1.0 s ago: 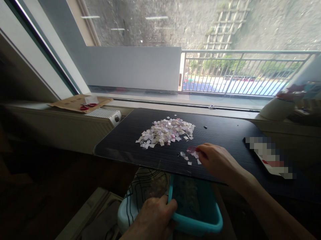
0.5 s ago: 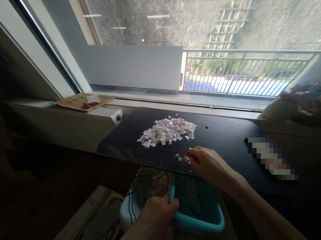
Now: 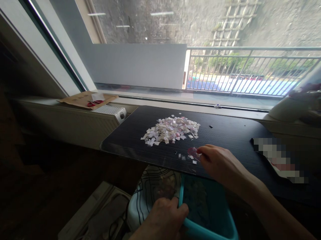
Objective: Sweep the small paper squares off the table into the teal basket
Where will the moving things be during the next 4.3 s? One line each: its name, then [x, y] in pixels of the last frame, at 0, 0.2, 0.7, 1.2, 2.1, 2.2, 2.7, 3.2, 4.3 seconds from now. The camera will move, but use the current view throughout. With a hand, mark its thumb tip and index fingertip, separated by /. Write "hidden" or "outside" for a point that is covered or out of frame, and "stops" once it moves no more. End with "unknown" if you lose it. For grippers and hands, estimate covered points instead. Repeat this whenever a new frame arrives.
teal plastic basket: [206, 208] [206, 209] [207, 208] [207, 208] [205, 212] [205, 209] [205, 207] [199, 204] [199, 203]
small pink translucent scraper: [194, 152] [202, 162] [199, 147] [197, 156] [175, 167] [177, 156] [183, 153] [209, 153] [210, 166]
bunch of small paper squares: [189, 157] [194, 156] [193, 155] [184, 159] [201, 155] [201, 155] [202, 155] [202, 155] [204, 166]
left hand: [176, 230]/[181, 222] [180, 229]/[183, 221] [181, 230]/[184, 221] [181, 228]/[183, 221] [184, 228]/[184, 218] [183, 229]/[184, 219] [181, 226]/[182, 218] [173, 220]/[175, 214] [173, 218]/[177, 213]
right hand: [202, 155]/[197, 157] [209, 164]/[204, 166] [205, 152]/[200, 154] [201, 159]/[196, 160] [183, 166]/[181, 172] [183, 162]/[181, 168] [188, 154]/[185, 157] [215, 158]/[209, 157] [218, 166]/[212, 168]

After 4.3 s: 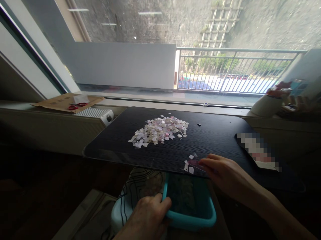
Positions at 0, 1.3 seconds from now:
right hand: [204, 163]/[199, 165] [207, 172]/[199, 175]

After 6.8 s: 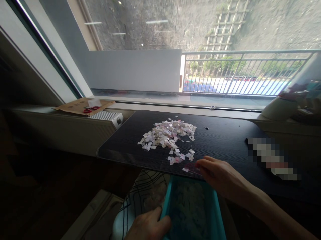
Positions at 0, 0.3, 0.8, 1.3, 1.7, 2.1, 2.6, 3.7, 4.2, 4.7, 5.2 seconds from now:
teal plastic basket: [192, 211] [191, 211] [191, 211] [195, 211] [198, 212] [198, 211] [195, 210] [191, 210] [200, 212] stops
small pink translucent scraper: [194, 169] [191, 157] [194, 167] [180, 156] [182, 157] [180, 158] [179, 158] [191, 175] [184, 158] [176, 159] [178, 158]
pale blue bin with striped plastic liner: [140, 207] [139, 207] [140, 208] [143, 206] [145, 207] [145, 207] [143, 207] [140, 206] [147, 206] [149, 208] [149, 207]
bunch of small paper squares: [181, 157] [180, 157] [180, 158] [175, 157] [176, 158] [174, 158] [173, 159] [179, 158] [177, 157] [173, 158] [175, 156]
left hand: [166, 239]/[161, 236] [163, 234]/[161, 233] [161, 238]/[160, 233] [168, 239]/[165, 235] [167, 239]/[168, 236] outside/[169, 236] outside/[167, 235] outside/[165, 234] outside/[172, 238] outside/[174, 239] [169, 238]/[173, 238]
right hand: [203, 171]/[196, 173] [200, 161]/[193, 161] [203, 169]/[198, 174] [189, 158]/[183, 158] [189, 158]/[184, 160] [186, 158]/[182, 160] [187, 160]/[183, 163] [200, 173]/[197, 180] [191, 159]/[186, 161] [185, 159]/[180, 161] [184, 159]/[180, 162]

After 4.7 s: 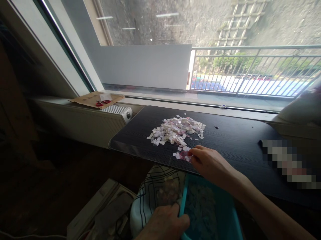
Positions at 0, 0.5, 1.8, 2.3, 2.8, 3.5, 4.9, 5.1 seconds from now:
teal plastic basket: [210, 210] [209, 210] [195, 205] [202, 208] [211, 210] stops
small pink translucent scraper: [185, 155] [188, 154] [194, 168] [203, 171] [187, 155] [192, 157] [195, 160] [201, 164]
pale blue bin with striped plastic liner: [157, 199] [157, 198] [146, 196] [151, 196] [158, 198] stops
bunch of small paper squares: [183, 154] [185, 152] [191, 157] [191, 154] [185, 154] [188, 156] [191, 157] [191, 157]
left hand: [177, 232]/[180, 230] [176, 229]/[180, 229] [165, 232]/[168, 223] [174, 231]/[176, 225] [179, 230]/[182, 228] [179, 228]/[183, 228] [179, 234]/[182, 228] [182, 238]/[181, 229]
right hand: [195, 156]/[189, 157] [194, 156]/[189, 158] [203, 168]/[200, 173] [213, 175]/[208, 181] [196, 157]/[190, 158] [198, 157]/[193, 159] [205, 164]/[203, 170] [210, 167]/[206, 172]

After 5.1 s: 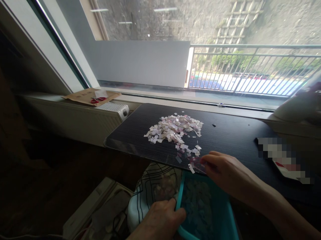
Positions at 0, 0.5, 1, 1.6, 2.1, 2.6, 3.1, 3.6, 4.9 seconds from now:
teal plastic basket: [206, 207] [204, 208] [204, 207] [204, 208] [199, 206] [200, 206] [202, 206] [203, 207] [213, 211]
small pink translucent scraper: [198, 162] [196, 160] [191, 158] [198, 162] [201, 159] [197, 159] [202, 163] [200, 166] [184, 163]
pale blue bin with striped plastic liner: [153, 196] [152, 196] [152, 196] [153, 196] [149, 195] [150, 195] [152, 195] [152, 195] [161, 196]
left hand: [179, 235]/[178, 226] [177, 237]/[176, 224] [173, 234]/[176, 226] [177, 237]/[177, 226] [170, 233]/[172, 223] [170, 231]/[174, 223] [173, 234]/[177, 225] [176, 232]/[178, 225] [184, 233]/[187, 226]
right hand: [207, 165]/[202, 170] [207, 163]/[202, 167] [202, 161]/[197, 165] [207, 165]/[203, 170] [213, 162]/[210, 169] [206, 160]/[202, 165] [212, 165]/[207, 171] [212, 170]/[206, 176] [194, 165]/[192, 173]

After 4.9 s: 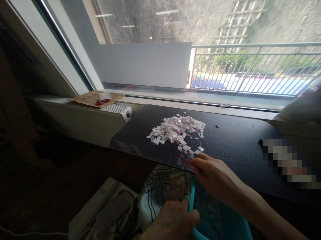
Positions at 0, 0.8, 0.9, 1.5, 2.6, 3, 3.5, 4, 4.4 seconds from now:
teal plastic basket: [217, 213] [214, 213] [215, 209] [215, 209] [213, 207] [212, 207] [211, 207] [208, 207] [209, 209]
small pink translucent scraper: [187, 163] [189, 170] [199, 155] [195, 158] [193, 158] [191, 155] [190, 163] [180, 168] [180, 171]
pale blue bin with striped plastic liner: [165, 196] [163, 196] [163, 195] [163, 195] [162, 194] [161, 193] stops
left hand: [187, 234]/[191, 227] [185, 233]/[189, 225] [187, 233]/[189, 224] [187, 232]/[188, 223] [187, 233]/[188, 223] [182, 232]/[186, 223] [183, 234]/[186, 222] [181, 229]/[185, 219] [180, 227]/[185, 218]
right hand: [197, 166]/[195, 174] [200, 171]/[195, 177] [207, 160]/[201, 162] [204, 162]/[198, 166] [199, 162]/[195, 166] [200, 159]/[193, 160] [198, 167]/[194, 173] [189, 166]/[188, 174] [193, 171]/[187, 176]

